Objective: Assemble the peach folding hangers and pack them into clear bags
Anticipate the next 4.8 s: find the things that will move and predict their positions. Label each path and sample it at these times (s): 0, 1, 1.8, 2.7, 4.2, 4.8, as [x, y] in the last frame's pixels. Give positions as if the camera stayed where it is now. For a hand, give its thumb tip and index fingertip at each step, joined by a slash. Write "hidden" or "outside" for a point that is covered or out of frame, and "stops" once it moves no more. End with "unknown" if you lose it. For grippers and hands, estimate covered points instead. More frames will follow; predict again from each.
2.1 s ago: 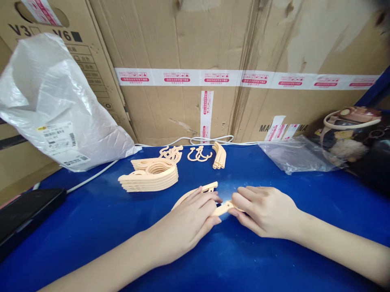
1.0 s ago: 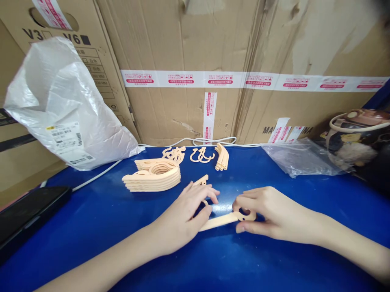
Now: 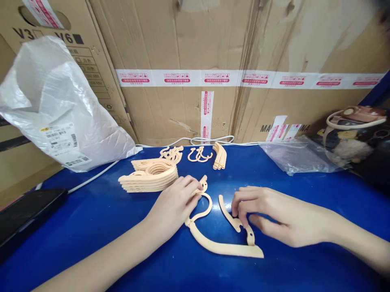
peach folding hanger: [213, 225] [213, 210] [216, 211] [218, 217] [154, 158] [151, 167]
left hand: [199, 193]/[203, 195] [195, 200]/[212, 197] [196, 202]/[216, 192] [217, 249]/[217, 184] [159, 163]/[157, 144] [151, 170]/[151, 153]
right hand: [249, 221]/[249, 236] [241, 209]/[231, 218] [232, 198]/[228, 197] [231, 249]/[211, 195] [227, 216]/[214, 189] [229, 215]/[215, 189]

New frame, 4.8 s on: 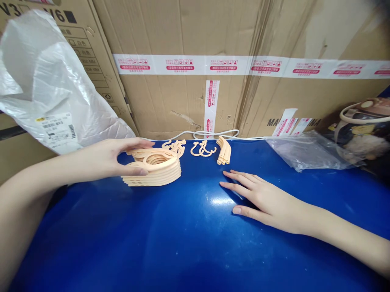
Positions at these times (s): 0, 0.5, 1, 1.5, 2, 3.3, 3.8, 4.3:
left hand: [153, 163]/[152, 145] [157, 165]/[156, 147] [152, 170]/[153, 148] [151, 171]/[154, 148] [151, 171]/[155, 148] [137, 155]/[138, 152] [139, 157]/[136, 155] [138, 157]/[136, 156]

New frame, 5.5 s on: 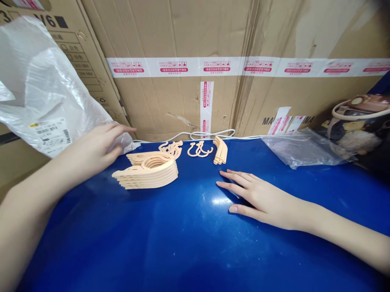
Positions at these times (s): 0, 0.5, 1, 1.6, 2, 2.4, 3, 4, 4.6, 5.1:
curved peach hanger arm: [225, 149] [225, 149] [225, 149] [227, 148] [233, 144] [232, 201] [235, 199] [222, 196] [219, 196] [219, 196]
curved peach hanger arm: [222, 150] [222, 150] [222, 150] [224, 149] [230, 146] [229, 202] [231, 203] [221, 201] stops
peach hanger hook: [189, 152] [189, 152] [189, 152] [189, 152] [189, 152] [189, 152] [189, 152] [189, 152] [189, 151] [186, 159]
peach hanger clip piece: hidden hidden hidden hidden [217, 168] [11, 12] hidden hidden hidden hidden
left hand: [134, 142]/[135, 132] [216, 219]/[212, 182] [215, 218]/[211, 181] [212, 217]/[210, 182] [213, 217]/[211, 180] [206, 199]/[214, 188] [205, 197]/[217, 190] [202, 203]/[198, 202] [207, 205]/[193, 200] [167, 129]/[156, 135]
right hand: [231, 210]/[217, 184] [229, 211]/[219, 177] [221, 140]/[229, 130] [221, 145]/[224, 140] [229, 146]/[226, 135] [234, 209]/[215, 189] [229, 207]/[225, 200] [228, 207]/[225, 199] [195, 157]/[196, 155] [193, 164]/[192, 166]

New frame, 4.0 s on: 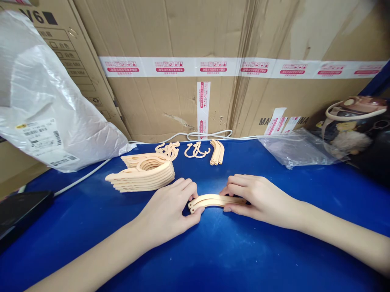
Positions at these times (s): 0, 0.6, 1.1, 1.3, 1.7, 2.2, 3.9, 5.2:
peach hanger hook: [186, 152] [185, 152] [181, 160] [182, 169] [185, 181] stops
left hand: [199, 206]/[195, 206] [204, 209]/[190, 203] [162, 131]/[151, 137] [160, 134]/[149, 136] [172, 147]/[157, 150] [177, 153]/[162, 149] [194, 148]/[191, 145] [214, 180]/[207, 193]
right hand: [225, 209]/[222, 201] [192, 159]/[193, 156] [190, 166]/[189, 167] [192, 177]/[191, 179] [190, 188]/[193, 187] [179, 148]/[175, 139] [177, 148]/[176, 146] [236, 183]/[234, 185]

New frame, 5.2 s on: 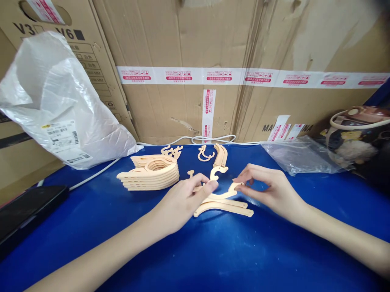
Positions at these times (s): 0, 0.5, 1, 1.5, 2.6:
left hand: [217, 182]/[210, 194] [222, 198]/[206, 212] [216, 198]/[211, 209] [216, 198]/[213, 181] [216, 203]/[217, 186]
right hand: [238, 186]/[236, 188] [238, 191]/[227, 193] [234, 191]/[226, 185] [235, 177]/[230, 177] [234, 179]/[231, 177]

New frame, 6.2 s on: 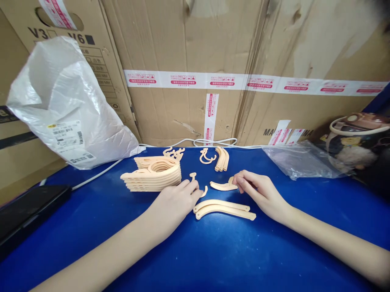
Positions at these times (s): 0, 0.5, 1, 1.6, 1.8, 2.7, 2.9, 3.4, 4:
curved peach hanger arm: [224, 209] [224, 209] [224, 209] [224, 209] [224, 209] [226, 211] [228, 208] [210, 218] [203, 199]
peach hanger hook: [197, 187] [197, 186] [210, 185] [224, 222] [220, 216] [230, 181] stops
left hand: [191, 199]/[200, 195] [191, 196]/[200, 191] [200, 192]/[210, 189] [209, 219]/[221, 213] [209, 209]/[220, 205] [208, 213]/[202, 216] [210, 206]/[201, 209] [208, 184]/[205, 194] [213, 202]/[209, 206]
right hand: [238, 178]/[235, 187] [235, 184]/[242, 195] [247, 192]/[255, 205] [227, 206]/[231, 219] [229, 210]/[235, 218] [230, 185]/[236, 195] [230, 185]/[236, 195] [230, 186]/[231, 193] [229, 186]/[223, 182]

